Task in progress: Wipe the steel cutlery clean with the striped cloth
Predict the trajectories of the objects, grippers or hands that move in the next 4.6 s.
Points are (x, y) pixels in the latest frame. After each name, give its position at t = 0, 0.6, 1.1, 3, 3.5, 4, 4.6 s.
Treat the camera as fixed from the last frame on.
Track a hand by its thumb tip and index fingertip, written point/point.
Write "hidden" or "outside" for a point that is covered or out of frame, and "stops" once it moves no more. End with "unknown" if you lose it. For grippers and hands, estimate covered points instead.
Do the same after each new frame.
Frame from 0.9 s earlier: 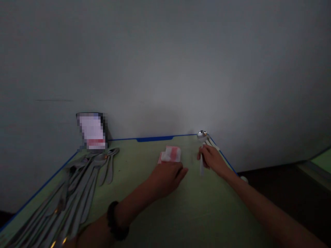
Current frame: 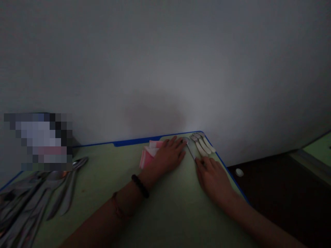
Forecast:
long steel spoon: (41, 210) (41, 210) (41, 210) (41, 210) (42, 234) (74, 225) (112, 214)
pink and white striped cloth: (152, 155) (154, 151) (126, 178) (102, 203) (101, 202) (125, 180) (146, 169)
left hand: (185, 153)/(188, 142) (186, 147)/(187, 136) (168, 173)/(169, 159) (3, 219)/(3, 219) (55, 200)/(59, 193) unknown
right hand: (200, 170)/(196, 160) (196, 164)/(195, 153) (181, 174)/(176, 161) (112, 195)/(111, 182) (112, 195)/(110, 183) (135, 174)/(129, 169) (148, 168)/(153, 155)

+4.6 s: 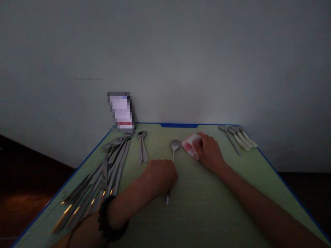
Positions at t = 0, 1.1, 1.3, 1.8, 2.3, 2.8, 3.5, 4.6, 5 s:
long steel spoon: (172, 169) (184, 147) (183, 144) (186, 149) (191, 156) (190, 157) (191, 158) (193, 160) (192, 156)
pink and white striped cloth: (192, 145) (195, 135) (196, 133) (197, 134) (198, 136) (196, 144) (198, 140) (196, 145) (197, 140)
left hand: (175, 171)/(170, 174) (181, 154)/(185, 152) (180, 155)/(182, 150) (184, 157)/(186, 159) (187, 165)/(190, 166) (187, 167)/(190, 168) (189, 167)/(189, 172) stops
right hand: (195, 144)/(197, 135) (209, 135)/(211, 131) (208, 133)/(210, 128) (215, 132)/(209, 131) (203, 137)/(201, 132) (205, 148)/(200, 138) (202, 136)/(198, 137) (201, 142)/(195, 150) (204, 136)/(196, 143)

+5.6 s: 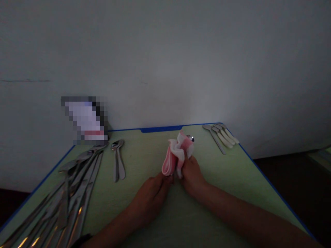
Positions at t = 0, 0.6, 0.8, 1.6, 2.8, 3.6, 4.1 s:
long steel spoon: (175, 169) (175, 166) (174, 171) (179, 162) (176, 158) (170, 174) (176, 173)
pink and white striped cloth: (177, 154) (186, 142) (182, 149) (177, 156) (171, 159) (168, 157) (185, 142)
left hand: (172, 178)/(173, 187) (172, 178)/(172, 189) (172, 179)/(173, 189) (175, 186)/(173, 204) (176, 181)/(174, 204) (175, 180)/(175, 189) (176, 189)/(181, 191)
right hand: (182, 148)/(176, 154) (190, 137)/(187, 143) (183, 145)/(182, 150) (178, 157)/(179, 164) (171, 160)/(167, 167) (171, 157)/(170, 160) (187, 138)/(184, 138)

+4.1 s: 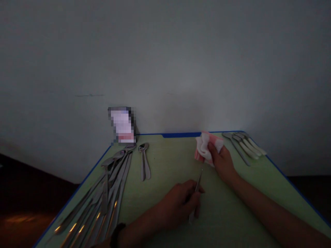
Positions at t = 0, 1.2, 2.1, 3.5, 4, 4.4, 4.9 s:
pink and white striped cloth: (207, 148) (212, 147) (218, 150) (207, 152) (214, 153) (220, 153) (211, 150)
left hand: (201, 194)/(205, 196) (204, 199)/(208, 204) (196, 180)/(191, 197) (202, 192)/(201, 204) (202, 189)/(198, 202) (202, 185)/(195, 202) (203, 196)/(196, 210)
right hand: (210, 145)/(206, 144) (210, 144)/(207, 145) (222, 139)/(209, 142) (207, 150)/(205, 150) unknown

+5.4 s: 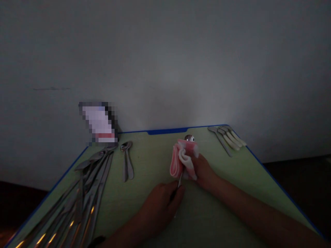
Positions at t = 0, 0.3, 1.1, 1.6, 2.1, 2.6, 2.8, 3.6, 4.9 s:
long steel spoon: (182, 176) (184, 176) (183, 176) (185, 176) (181, 163) (181, 165) (180, 167) (186, 165) (186, 170)
pink and white striped cloth: (184, 158) (188, 151) (186, 153) (189, 147) (192, 144) (194, 145) (187, 151) (194, 140) (191, 144)
left hand: (185, 190)/(179, 203) (187, 192)/(180, 206) (187, 192)/(180, 206) (186, 190)/(180, 205) (174, 172)/(181, 175) (176, 176)/(182, 173) (177, 178)/(181, 172) (184, 193)/(187, 174) (187, 192)/(182, 201)
right hand: (185, 152)/(182, 152) (192, 143)/(188, 145) (189, 146)/(186, 151) (192, 141)/(189, 141) (193, 138)/(189, 137) (199, 137)/(193, 143) (192, 143)/(187, 151) (197, 133)/(193, 134) (193, 137)/(189, 138)

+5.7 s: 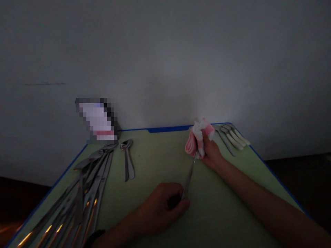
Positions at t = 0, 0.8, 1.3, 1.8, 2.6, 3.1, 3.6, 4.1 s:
long steel spoon: (192, 167) (188, 168) (186, 167) (187, 167) (186, 166) (179, 165) stops
pink and white striped cloth: (199, 138) (194, 142) (192, 143) (192, 143) (195, 139) (191, 143) stops
left hand: (188, 201)/(179, 210) (185, 190)/(191, 192) (185, 187)/(190, 189) (187, 187)/(192, 187) (185, 182)/(191, 180) (176, 176)/(182, 181) (175, 175)/(176, 184) (175, 175)/(175, 184)
right hand: (202, 131)/(197, 133) (196, 135)/(192, 135) (195, 136)/(188, 140) (195, 138)/(190, 139) (199, 134)/(195, 134) (191, 141)/(188, 135) unknown

